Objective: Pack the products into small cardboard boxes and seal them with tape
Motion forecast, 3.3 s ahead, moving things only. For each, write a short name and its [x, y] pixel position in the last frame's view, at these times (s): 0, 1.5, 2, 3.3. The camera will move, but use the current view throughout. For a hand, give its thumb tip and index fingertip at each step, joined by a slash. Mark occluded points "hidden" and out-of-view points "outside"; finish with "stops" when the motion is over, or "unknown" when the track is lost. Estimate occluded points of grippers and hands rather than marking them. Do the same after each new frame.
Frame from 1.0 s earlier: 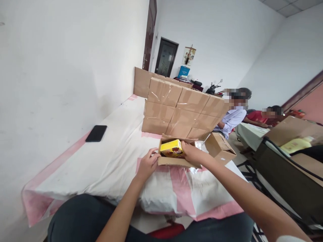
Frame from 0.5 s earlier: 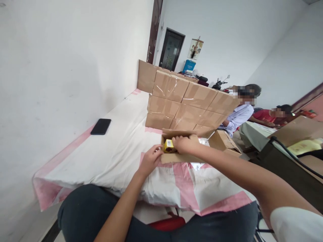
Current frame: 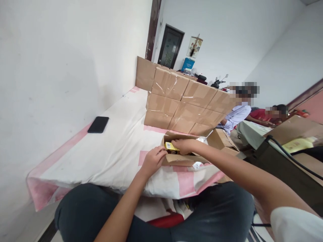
yellow product box: [172, 147] [197, 145] [185, 147] [180, 151]
left hand: [164, 155]/[168, 154] [165, 164]/[159, 140] [165, 164]/[160, 140] [167, 158]/[162, 147]
right hand: [180, 154]/[173, 147] [196, 153]/[197, 147] [192, 151]/[188, 139] [201, 155]/[193, 153]

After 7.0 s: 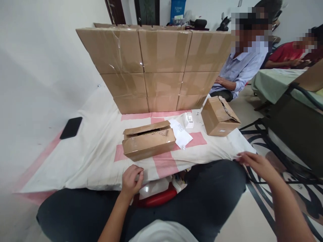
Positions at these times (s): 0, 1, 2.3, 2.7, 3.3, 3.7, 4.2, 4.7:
right hand: [237, 151]/[235, 157] [190, 118]/[195, 124] [189, 119]/[192, 120] [190, 117]/[194, 121] [194, 119]/[198, 123] [195, 123]/[201, 127] [195, 125]/[201, 129] [196, 127]/[200, 130]

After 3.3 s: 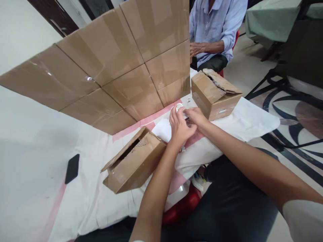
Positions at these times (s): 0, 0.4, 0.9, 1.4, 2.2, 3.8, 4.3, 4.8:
white tape dispenser: [180, 112] [182, 114] [181, 116] [179, 117] [179, 117] [175, 116] stops
left hand: [192, 124]/[186, 108] [191, 123]/[181, 108] [190, 123]/[176, 107] [185, 122]/[171, 108] [185, 122]/[171, 108] [180, 119]/[169, 108] [173, 117]/[173, 111] [179, 117]/[166, 109]
right hand: [183, 112]/[188, 114] [185, 116]/[193, 119] [186, 118]/[194, 121] [188, 120]/[194, 122] [187, 119]/[197, 123] unknown

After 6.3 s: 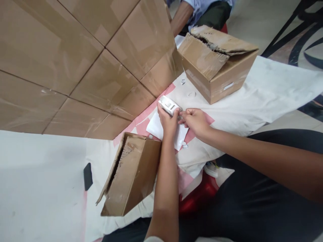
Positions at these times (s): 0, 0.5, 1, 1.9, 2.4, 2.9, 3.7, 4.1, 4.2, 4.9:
long brown cardboard box: [129, 173] [129, 173] [129, 173] [129, 173] [129, 173] [129, 173] [129, 173] [129, 173] [131, 169] [135, 167]
strip of clear tape: [181, 116] [183, 116] [184, 114] [187, 100] [174, 107] [147, 169] [137, 214] [104, 213] [93, 214] [89, 209]
left hand: [178, 108]/[159, 100] [182, 113]/[161, 100] [181, 113]/[161, 100] [173, 106]/[161, 100] [174, 109]/[173, 107] [152, 172]/[143, 159] [148, 213]/[149, 214] [86, 208]/[86, 196] [100, 205]/[95, 188] [123, 212]/[106, 197]
right hand: [180, 114]/[191, 117] [183, 114]/[193, 117] [185, 115]/[194, 116] [189, 99]/[202, 102] [186, 105]/[197, 102] [159, 159]/[169, 146] [154, 192]/[166, 174] [125, 204]/[150, 192] [116, 204]/[137, 193] [99, 194]/[110, 179]

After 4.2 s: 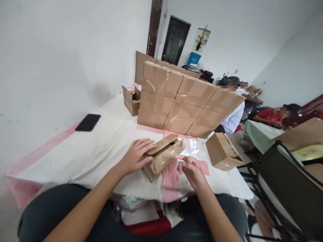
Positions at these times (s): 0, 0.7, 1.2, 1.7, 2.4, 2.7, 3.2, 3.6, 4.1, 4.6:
strip of clear tape: [176, 158] [157, 154] [153, 156] [154, 156] [150, 156] [153, 158] [157, 156] [158, 160] stops
left hand: [155, 157]/[158, 146] [161, 174]/[159, 157] [153, 161]/[155, 150] [154, 160]/[156, 153] [153, 159]/[155, 151] [153, 159]/[155, 151] [154, 161]/[156, 152] [155, 161]/[156, 152] [155, 161]/[156, 151] [150, 157]/[154, 149]
right hand: [183, 164]/[192, 169] [165, 152]/[174, 151] unknown

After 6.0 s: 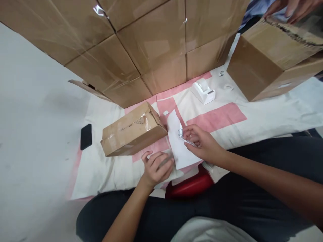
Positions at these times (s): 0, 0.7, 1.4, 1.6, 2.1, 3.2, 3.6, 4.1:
white sheet with labels: [181, 143] [163, 169] [163, 162] [164, 161] [176, 144] [197, 116] stops
small sticker label: hidden hidden [170, 160] [171, 160] [171, 162] [174, 158] [177, 147] [175, 149]
left hand: [170, 162]/[172, 163] [177, 170]/[167, 155] [170, 163]/[167, 159] [169, 163]/[168, 163] [168, 166]/[170, 167] [170, 161]/[172, 160] [158, 159]/[157, 154] [116, 147]/[120, 141]
right hand: [185, 143]/[183, 133] [170, 165]/[172, 159] [173, 164]/[171, 158] [174, 163]/[172, 156] [184, 141]/[181, 130] [184, 151]/[177, 142] [179, 149]/[178, 151] [179, 149]/[178, 149]

